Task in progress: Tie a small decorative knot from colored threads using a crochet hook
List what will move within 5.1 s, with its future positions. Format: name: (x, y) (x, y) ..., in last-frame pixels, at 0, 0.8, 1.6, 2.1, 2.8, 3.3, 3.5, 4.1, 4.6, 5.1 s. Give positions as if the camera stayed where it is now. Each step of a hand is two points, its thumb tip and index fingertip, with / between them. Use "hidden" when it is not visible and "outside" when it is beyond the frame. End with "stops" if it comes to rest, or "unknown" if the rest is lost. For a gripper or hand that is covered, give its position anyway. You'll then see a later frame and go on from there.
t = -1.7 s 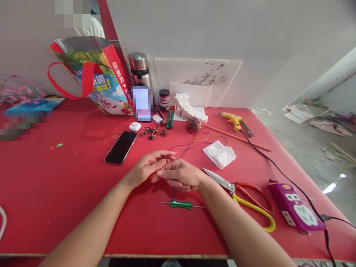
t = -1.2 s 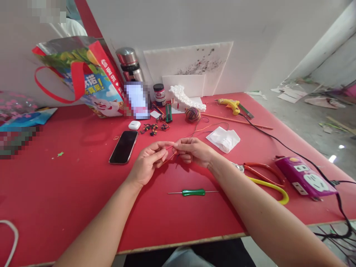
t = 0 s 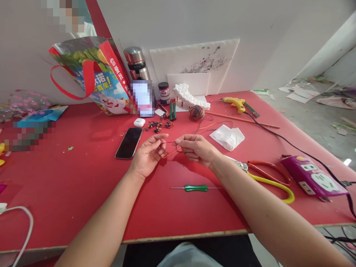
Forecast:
multicolored thread strand: (172, 148) (172, 151) (175, 145) (178, 150) (176, 151) (168, 153) (171, 151) (173, 148) (168, 154) (170, 152)
left hand: (164, 142)/(167, 137) (157, 139)/(163, 131) (152, 138)/(158, 130) (169, 148)/(183, 147) (167, 140)/(172, 126) (155, 135)/(162, 125) (157, 136)/(167, 127) (160, 139)/(163, 123) stops
right hand: (172, 142)/(175, 146) (172, 138)/(174, 143) (176, 133)/(185, 141) (181, 129)/(186, 136) (175, 136)/(183, 142) (166, 157)/(170, 160) (169, 152)/(174, 157) (177, 140)/(178, 135) (164, 158)/(172, 167) (174, 154)/(183, 159)

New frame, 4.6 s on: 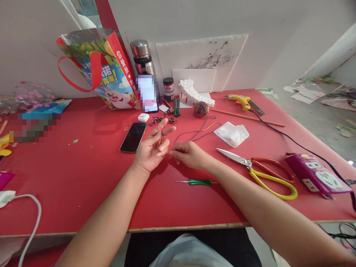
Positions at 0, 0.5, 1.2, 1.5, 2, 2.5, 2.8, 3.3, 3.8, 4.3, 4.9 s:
multicolored thread strand: (171, 148) (174, 146) (177, 143) (176, 145) (178, 144) (183, 143) (183, 142) (185, 143) (181, 142) (173, 144) (170, 143)
left hand: (161, 132)/(165, 115) (163, 131)/(168, 115) (160, 131)/(168, 127) (165, 135)/(174, 130) (172, 135)/(177, 133) (183, 141)/(189, 146) (181, 139)/(187, 143) (183, 145)/(189, 138) (181, 141)/(185, 133) (174, 134)/(176, 125) (167, 132)/(167, 123)
right hand: (168, 152)/(176, 161) (178, 148)/(187, 153) (184, 136)/(182, 126) (174, 150)/(166, 137) (175, 137)/(179, 141) (180, 131)/(189, 138) (183, 126)/(192, 135) (183, 126)/(191, 135) (182, 130)/(186, 139) (174, 146)/(172, 153) (172, 147)/(174, 145)

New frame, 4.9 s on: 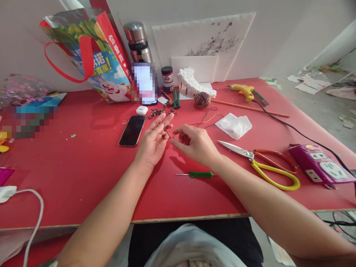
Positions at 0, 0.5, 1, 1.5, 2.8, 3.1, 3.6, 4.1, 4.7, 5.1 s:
multicolored thread strand: (170, 136) (174, 132) (183, 135) (183, 134) (176, 137) (174, 137) (172, 140) (170, 139) (174, 136) (174, 138)
left hand: (166, 124)/(166, 115) (177, 127)/(178, 119) (175, 124)/(183, 124) (181, 128)/(188, 135) (173, 132)/(172, 122) (173, 131)/(171, 120) (167, 129)/(165, 117) (169, 128)/(165, 117) (174, 130)/(171, 118) (168, 129)/(167, 119)
right hand: (171, 140)/(174, 138) (175, 133)/(178, 138) (193, 117)/(194, 119) (189, 118)/(193, 121) (183, 126)/(181, 128) (177, 130)/(179, 135) (175, 151)/(168, 132) (168, 144)/(174, 141) (176, 144)/(177, 142) (178, 145)/(178, 143)

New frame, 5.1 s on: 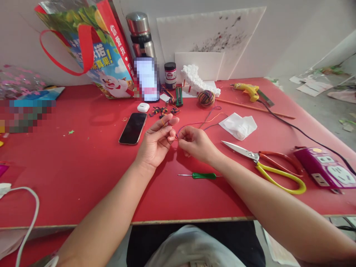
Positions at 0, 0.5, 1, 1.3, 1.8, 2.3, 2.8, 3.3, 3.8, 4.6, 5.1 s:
green-handled crochet hook: (204, 176) (204, 176) (204, 176) (204, 176) (204, 176) (204, 176) (209, 185) (205, 118) (196, 124) (195, 135) (198, 146)
multicolored thread strand: (177, 136) (177, 137) (181, 135) stops
left hand: (171, 128)/(171, 117) (167, 127)/(166, 115) (172, 127)/(168, 116) (169, 125)/(167, 113) (178, 131)/(177, 120) (174, 129)/(173, 118) (173, 130)/(171, 118) (179, 131)/(177, 121) (182, 133)/(182, 126) (175, 130)/(174, 123) (177, 132)/(177, 125)
right hand: (181, 145)/(181, 142) (180, 138)/(181, 136) (190, 132)/(190, 133) (190, 133)/(190, 134) (188, 133)/(186, 131) (204, 132)/(198, 136) (226, 186)/(213, 185) (205, 114)/(202, 117) (197, 119)/(190, 124) (195, 124)/(190, 141) (191, 128)/(180, 136)

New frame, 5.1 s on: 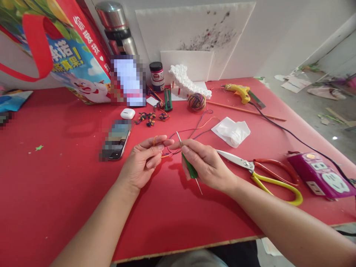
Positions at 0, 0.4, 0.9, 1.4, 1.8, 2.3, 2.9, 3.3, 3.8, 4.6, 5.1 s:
green-handled crochet hook: (190, 165) (195, 147) (207, 142) (204, 146) (202, 148) (202, 145) (203, 148) (204, 157) (206, 152) (200, 163) (202, 161)
multicolored thread strand: (171, 148) (172, 149) (172, 149) (173, 149) (173, 151) (176, 152) (169, 158) (171, 158) (172, 158) (170, 155) (174, 153)
left hand: (166, 146)/(166, 139) (166, 147)/(165, 139) (169, 148)/(168, 139) (173, 150)/(172, 142) (174, 151)/(174, 144) (177, 153)/(178, 147) (174, 155)/(173, 144) (174, 154)/(173, 144) (177, 152)/(178, 146) (170, 148)/(172, 138) (174, 149)/(179, 142)
right hand: (181, 146)/(169, 153) (182, 146)/(188, 142) (192, 136)/(188, 142) (187, 139)/(186, 148) (184, 141)/(185, 152) (186, 141)/(187, 150) (188, 143)/(186, 149) (183, 152)/(179, 155) (188, 143)/(188, 153) (185, 158)/(171, 157) (188, 154)/(180, 157)

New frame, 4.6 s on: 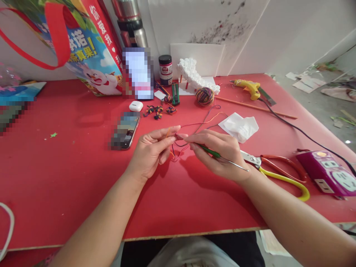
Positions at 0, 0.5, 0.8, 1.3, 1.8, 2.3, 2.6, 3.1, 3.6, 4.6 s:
green-handled crochet hook: (209, 151) (210, 150) (209, 149) (208, 145) (213, 128) (217, 134) (217, 134) (218, 137) (208, 149) (201, 150)
multicolored thread strand: (178, 144) (182, 143) (183, 143) (182, 143) (187, 143) (183, 145) (181, 143) (182, 144) (179, 142) (180, 143)
left hand: (178, 138)/(180, 128) (181, 140)/(186, 133) (178, 142)/(188, 135) (179, 140)/(184, 132) (189, 152)/(198, 146) (185, 141)/(184, 132) (182, 138)/(181, 128) (182, 141)/(186, 128) (180, 138)/(178, 124) (181, 139)/(185, 128)
right hand: (193, 147)/(180, 145) (196, 143)/(188, 146) (195, 144)/(189, 148) (185, 141)/(191, 145) (193, 124)/(205, 146) (197, 134)/(196, 134) (207, 126)/(198, 131) (204, 131)/(198, 138) (195, 144)/(182, 140) (187, 147)/(181, 144)

